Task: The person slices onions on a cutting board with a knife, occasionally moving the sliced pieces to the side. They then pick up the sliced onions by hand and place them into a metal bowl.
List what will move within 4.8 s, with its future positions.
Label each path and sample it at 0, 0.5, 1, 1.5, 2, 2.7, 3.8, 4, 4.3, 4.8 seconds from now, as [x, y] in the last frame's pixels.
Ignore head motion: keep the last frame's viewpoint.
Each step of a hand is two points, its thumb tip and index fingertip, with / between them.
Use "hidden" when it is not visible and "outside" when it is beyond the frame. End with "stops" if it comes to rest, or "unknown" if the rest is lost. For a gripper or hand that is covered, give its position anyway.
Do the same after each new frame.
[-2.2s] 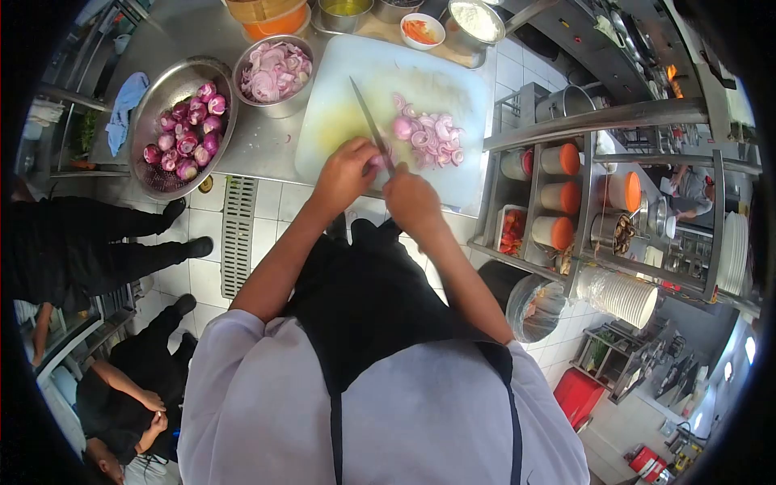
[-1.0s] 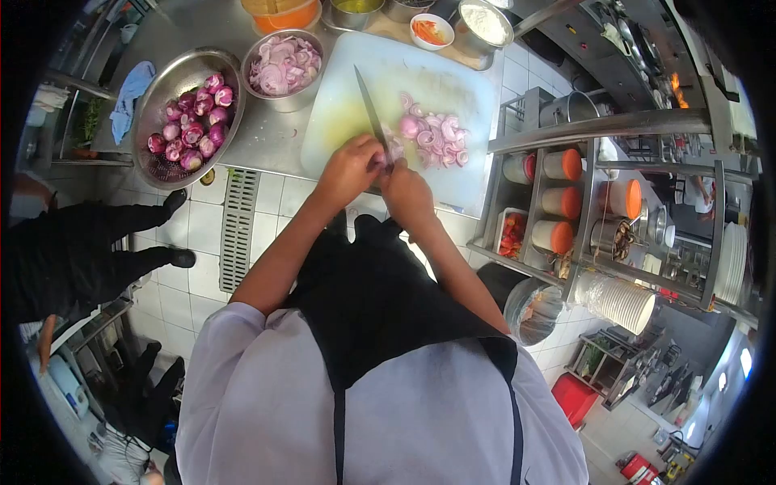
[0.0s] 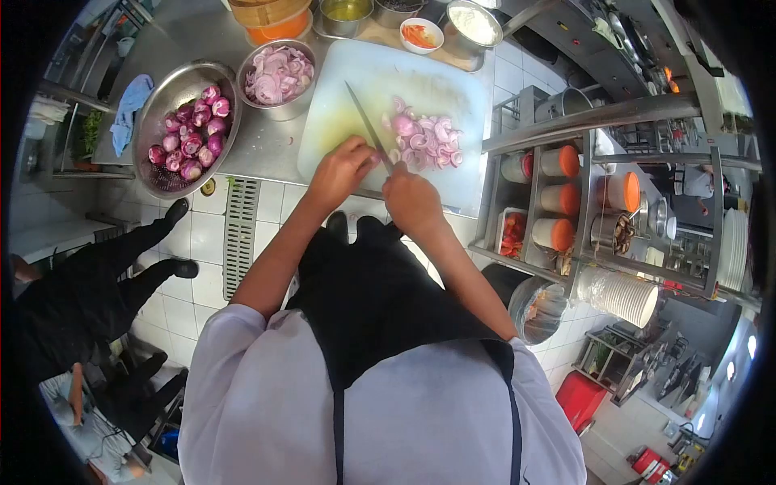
chef's knife with yellow handle: [375, 137] [367, 128] [371, 136] [366, 132] [370, 138] [378, 123] [387, 134] stops
peeled red onion piece: [403, 125] [403, 125] [403, 125] [403, 125] [403, 125] [403, 125] [364, 150] stops
left hand: [369, 165]/[374, 155] [372, 160]/[371, 155] [368, 161]/[370, 154] [367, 162]/[369, 156] [368, 160]/[369, 154] [367, 151]/[368, 146] [360, 160]/[366, 145] [423, 150]/[416, 131] unknown

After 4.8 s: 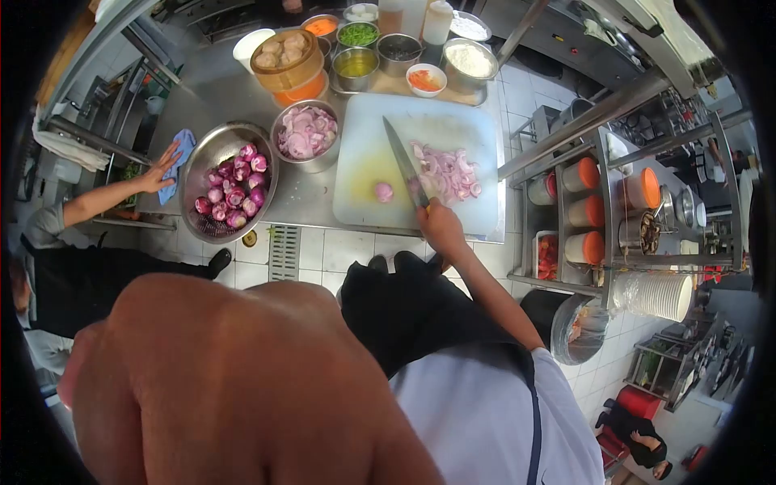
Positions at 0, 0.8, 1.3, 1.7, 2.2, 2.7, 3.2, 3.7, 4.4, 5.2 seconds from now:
chef's knife with yellow handle: [409, 176] [410, 176] [398, 177] [400, 181] [392, 170] stops
peeled red onion piece: [383, 192] [383, 192] [393, 194] [399, 198] stops
left hand: outside/[195, 457] [397, 165]/[401, 166] [391, 199]/[394, 190] [397, 202]/[400, 192] [395, 202]/[398, 194] stops
right hand: [421, 208]/[431, 213] [421, 208]/[431, 211] [419, 219]/[424, 213] [423, 224]/[426, 218] [413, 213]/[417, 207] [410, 212]/[415, 208] [409, 208]/[415, 202] [415, 206]/[423, 202] [412, 214]/[420, 211] [412, 213]/[418, 208]

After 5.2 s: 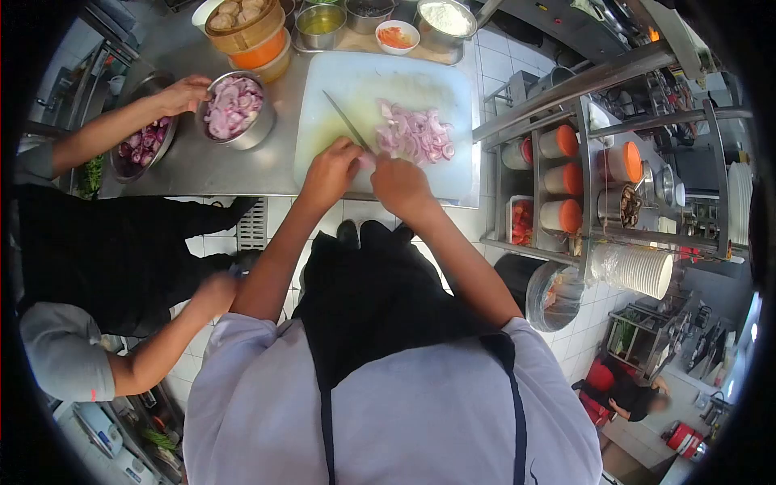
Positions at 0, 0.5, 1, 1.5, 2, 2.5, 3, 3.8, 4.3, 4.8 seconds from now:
chef's knife with yellow handle: [359, 137] [352, 133] [357, 139] [357, 143] [355, 143] [352, 139] [353, 144] [346, 134] [366, 128] [382, 135]
left hand: [355, 164]/[359, 156] [355, 162]/[358, 156] [354, 160]/[356, 155] [355, 161]/[354, 157] [354, 161]/[354, 156] [354, 162]/[353, 157] [353, 162]/[353, 157] [353, 160]/[353, 155] [351, 162]/[352, 151] [299, 146]/[295, 132]
right hand: [379, 177]/[385, 171] [375, 176]/[381, 173] [375, 177]/[385, 171] [373, 177]/[384, 174] [374, 181]/[385, 175] [372, 171]/[383, 167] [375, 179]/[385, 175] [365, 174]/[374, 170] [382, 174]/[392, 174] [404, 175]/[412, 174]

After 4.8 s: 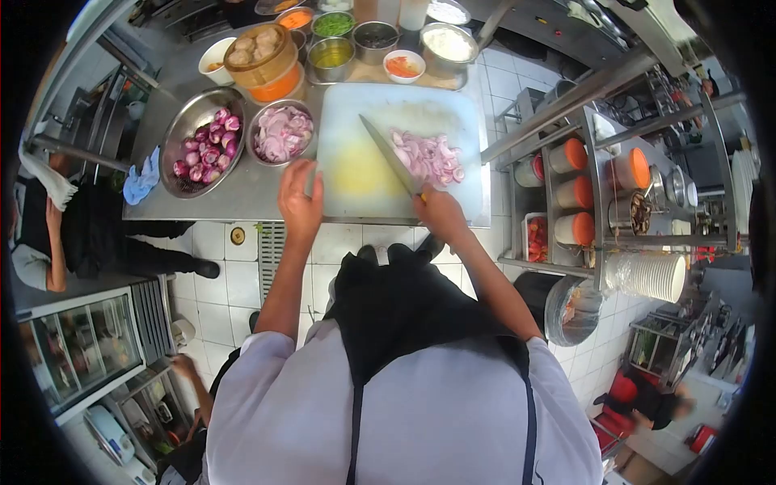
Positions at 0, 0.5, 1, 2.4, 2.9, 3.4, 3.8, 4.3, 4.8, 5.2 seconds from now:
chef's knife with yellow handle: [395, 162] [401, 161] [451, 196] [438, 186] [419, 162] [453, 159] [460, 171] [446, 170] [453, 165] [464, 157]
pile of sliced red onion: [428, 159] [431, 154] [431, 156] [415, 144] [395, 153] [403, 163] stops
handful of sliced red onion: hidden hidden hidden hidden [374, 134] [376, 128] [287, 122] [286, 119] hidden hidden
left hand: [319, 175]/[314, 163] [415, 202]/[440, 181] [406, 184]/[416, 160] [432, 139]/[424, 127] [379, 121]/[373, 117] [364, 117]/[363, 110] [274, 118]/[270, 107] [303, 127]/[300, 110] [305, 131]/[295, 109] [340, 120]/[335, 105]
right hand: [417, 199]/[425, 197] [436, 203]/[448, 196] [479, 228]/[492, 218] [442, 208]/[449, 203] [439, 205]/[450, 199] [464, 198]/[463, 198] [469, 207]/[466, 206] [457, 207]/[456, 206] [460, 204]/[461, 204] [470, 197]/[479, 193]

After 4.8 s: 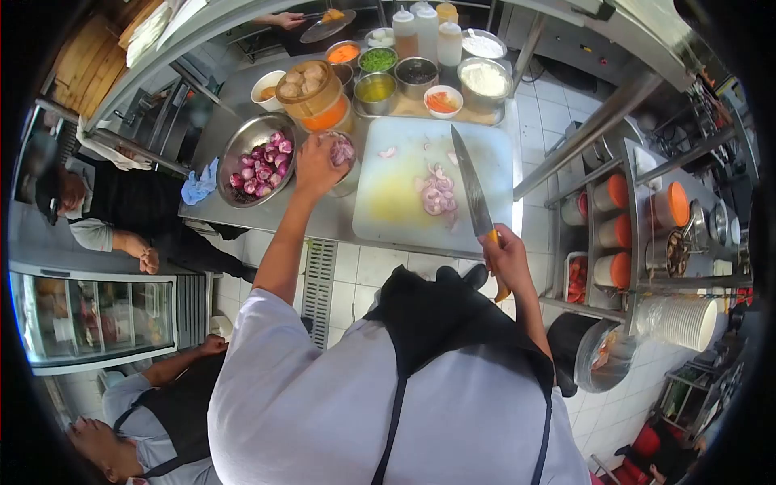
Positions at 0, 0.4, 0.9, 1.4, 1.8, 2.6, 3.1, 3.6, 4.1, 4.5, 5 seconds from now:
chef's knife with yellow handle: [477, 200] [491, 192] [488, 202] [492, 203] [463, 196] [464, 247] [440, 225] [388, 201] [362, 195] [427, 194] [471, 218]
pile of sliced red onion: [438, 194] [438, 194] [438, 194] [438, 194] [438, 194] [446, 205] [435, 179] [365, 147] [333, 149] [332, 152] hidden
left hand: [346, 161]/[337, 140] [372, 154]/[368, 140] [436, 162]/[438, 144] [441, 167]/[448, 158] [407, 160]/[400, 145] [449, 194]/[441, 175] [442, 186]/[434, 167] [371, 152]/[354, 133] [331, 138]/[325, 134] [341, 143]/[328, 138] [326, 131]/[316, 127]
right hand: [480, 238]/[482, 238] [496, 232]/[504, 228] [499, 245]/[505, 241] [502, 246]/[507, 243] [482, 235]/[484, 227] [467, 283]/[466, 280] [438, 246]/[440, 244] [390, 222]/[399, 208] [372, 216]/[383, 219] [443, 228]/[448, 231] [469, 265]/[478, 251]

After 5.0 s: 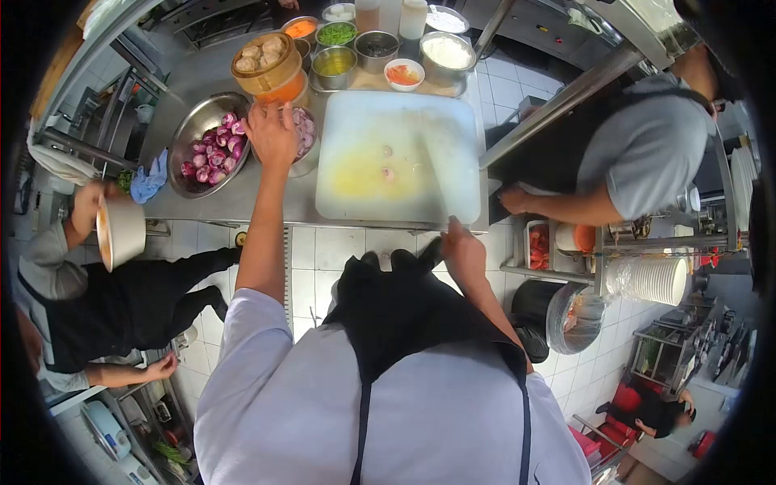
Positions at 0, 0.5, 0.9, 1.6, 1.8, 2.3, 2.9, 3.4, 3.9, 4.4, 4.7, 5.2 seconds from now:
chef's knife with yellow handle: [441, 188] [417, 189] [421, 215] [383, 191] [339, 173] [328, 178] [411, 190] [403, 185] [412, 197] [420, 203] [436, 191] [422, 203]
whole peeled red onion: hidden hidden hidden hidden hidden hidden hidden hidden [206, 154] [227, 132] [397, 177] [401, 173]
left hand: [287, 105]/[275, 101] [362, 147]/[366, 135] [388, 179]/[390, 165] [353, 153]/[351, 136] [286, 139]/[286, 120] [275, 152]/[286, 121] [298, 170]/[294, 145] [222, 161]/[212, 152] [222, 151]/[214, 150] [233, 128]/[231, 126] [396, 175]/[390, 170] [401, 170]/[390, 169]
right hand: [443, 236]/[451, 221] [440, 230]/[443, 213] [438, 248]/[433, 241] [411, 226]/[404, 217] [362, 199]/[360, 198] [358, 201]/[359, 202] [431, 227]/[428, 218] [425, 226]/[420, 214] [427, 236]/[425, 227] [433, 240]/[433, 239] [443, 230]/[450, 226] [441, 248]/[448, 243]

